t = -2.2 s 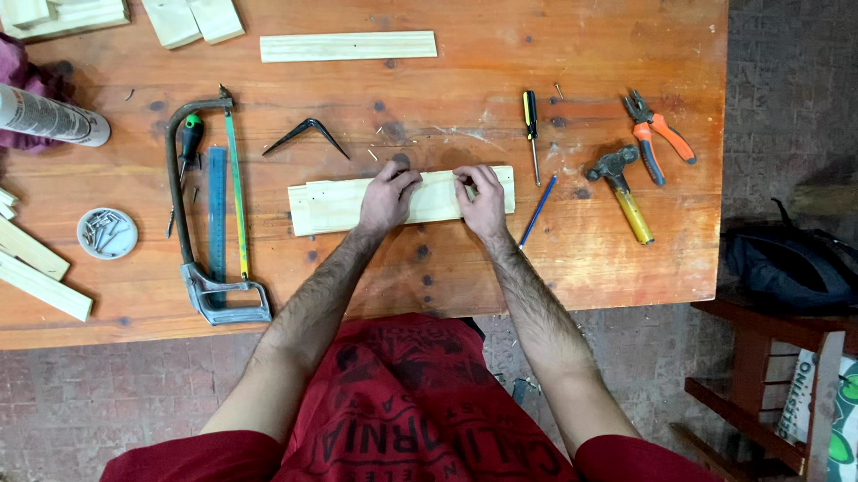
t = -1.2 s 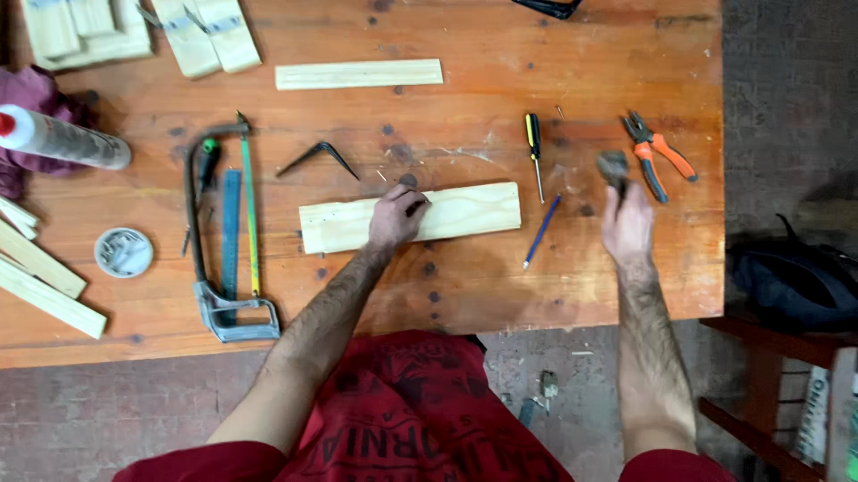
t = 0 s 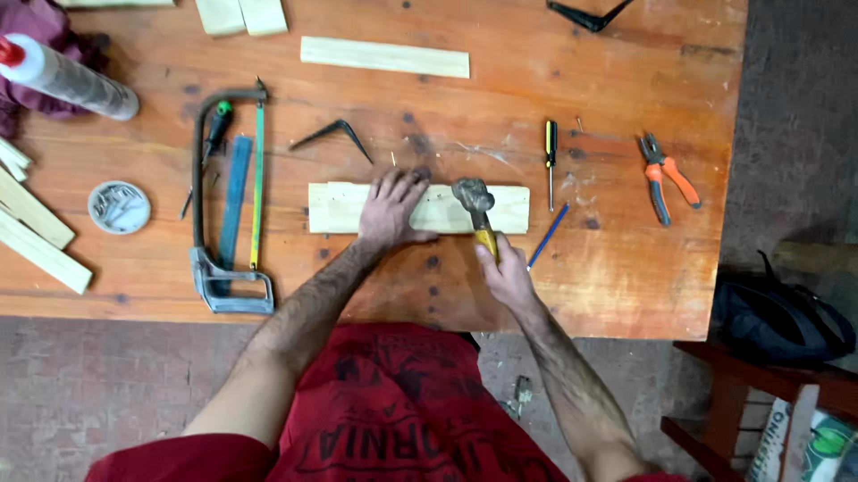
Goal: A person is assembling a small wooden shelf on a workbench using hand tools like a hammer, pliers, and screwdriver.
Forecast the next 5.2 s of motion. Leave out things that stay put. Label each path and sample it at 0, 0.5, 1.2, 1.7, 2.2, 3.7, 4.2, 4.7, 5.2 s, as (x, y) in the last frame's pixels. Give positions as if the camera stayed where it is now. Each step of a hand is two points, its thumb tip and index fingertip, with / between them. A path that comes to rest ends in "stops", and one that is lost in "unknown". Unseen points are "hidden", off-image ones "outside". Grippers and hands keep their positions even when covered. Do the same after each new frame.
wide pale wooden board: (420, 209) (422, 212) (421, 210) (422, 211) (421, 215) (416, 210) (424, 205) (433, 195) (428, 181)
yellow-handled hammer: (483, 228) (470, 225) (464, 242) (473, 248) (475, 242) (493, 235) (491, 237) (506, 247) (494, 242)
left hand: (431, 236)/(428, 181) (434, 236)/(428, 183) (435, 234)/(429, 182) (433, 236)/(428, 182) (428, 241)/(430, 188) (432, 238)/(426, 184) (436, 235)/(434, 178) (436, 192)/(441, 185) (413, 160)/(443, 201)
right hand: (481, 246)/(485, 243) (463, 240)/(468, 247) (465, 260)/(480, 250) (471, 262)/(472, 246) (470, 254)/(475, 247) (490, 249)/(488, 257) (485, 252)/(480, 265) (497, 256)/(488, 266) (487, 253)/(481, 263)

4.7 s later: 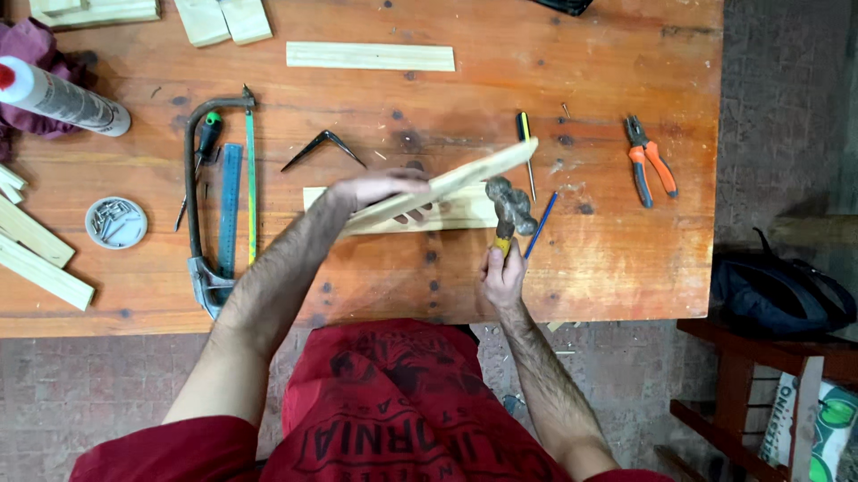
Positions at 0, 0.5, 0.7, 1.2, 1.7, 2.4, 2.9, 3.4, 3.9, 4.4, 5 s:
wide pale wooden board: (429, 190) (424, 175) (422, 170) (421, 156) (427, 186) (411, 201) (415, 211) (417, 204) (397, 187) (387, 187) (388, 190)
yellow-handled hammer: (504, 236) (492, 232) (488, 231) (485, 225) (492, 214) stops
orange-handled pliers: (643, 153) (643, 153) (643, 153) (643, 153) (643, 153) (643, 153) (644, 156) (469, 264) (406, 243) (386, 240) (395, 239)
left hand: (432, 186)/(436, 180) (407, 155)/(439, 194) (400, 147)/(438, 184) (403, 156)/(422, 170) (420, 219)/(411, 164) (422, 233)/(416, 170) (416, 219)/(416, 189) (411, 211)/(415, 192) (398, 201)/(398, 183) (387, 207)/(388, 187) (384, 198)/(390, 183)
right hand: (496, 246)/(488, 256) (486, 243)/(481, 254) (482, 244)/(477, 254) (481, 238)/(483, 241) (487, 227)/(510, 220) (621, 186)/(670, 160) (636, 182)/(658, 160) (458, 295)/(450, 271) (422, 276)/(400, 251) (408, 268)/(392, 251) (415, 274)/(396, 252)

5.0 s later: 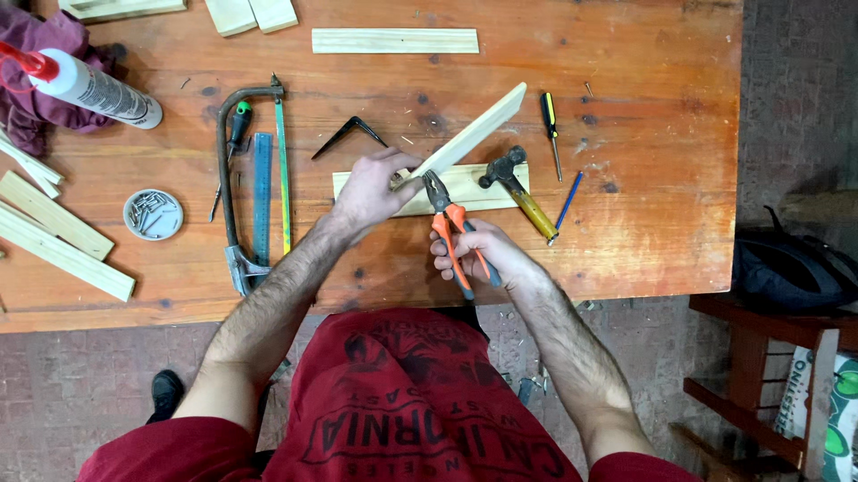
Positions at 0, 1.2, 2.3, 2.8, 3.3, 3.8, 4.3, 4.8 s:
wide pale wooden board: (424, 174) (443, 192) (440, 196) (430, 192) (420, 165) (413, 134) (424, 145) (429, 149)
orange-handled pliers: (449, 218) (453, 237) (441, 240) (436, 235) (436, 231) (435, 220) (437, 208) (442, 212)
left hand: (420, 183)/(426, 167) (424, 197)/(444, 175) (424, 199)/(442, 175) (418, 195)/(432, 172) (406, 178)/(412, 157) (395, 148)/(396, 117) (407, 166)/(413, 139) (409, 172)/(421, 139)
right hand: (454, 257)/(432, 236) (467, 283)/(441, 253) (462, 282)/(425, 255) (456, 272)/(421, 240) (460, 271)/(421, 247) (455, 262)/(421, 221) (459, 247)/(425, 215) (464, 257)/(428, 229)

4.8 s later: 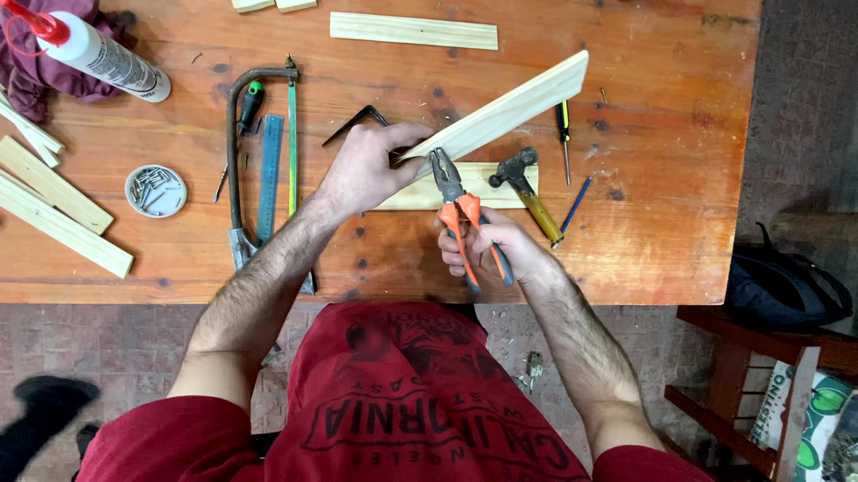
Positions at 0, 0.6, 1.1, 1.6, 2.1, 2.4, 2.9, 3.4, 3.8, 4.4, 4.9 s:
wide pale wooden board: (449, 143) (451, 143) (493, 138) (505, 134) (492, 122) (490, 115) (485, 108) (476, 111) (476, 105) (482, 99) (485, 104)
orange-handled pliers: (460, 209) (459, 207) (487, 201) (496, 198) (483, 190) (485, 190) (481, 183) (484, 189) (477, 186) stops
left hand: (427, 165)/(442, 133) (431, 158)/(430, 142) (467, 153)/(449, 149) (480, 148)/(470, 139) (465, 137)/(455, 130) (462, 132)/(453, 126) (459, 126)/(454, 119) (455, 134)/(444, 127) (454, 126)/(430, 131) (452, 122)/(425, 124) (451, 133)/(422, 127)
right hand: (475, 254)/(439, 224) (470, 252)/(438, 222) (500, 245)/(465, 214) (488, 245)/(476, 213) (492, 238)/(462, 204) (471, 219)/(477, 204) (494, 231)/(462, 200) (475, 221)/(474, 202) (479, 239)/(453, 204) (491, 240)/(450, 198) (501, 235)/(457, 203)

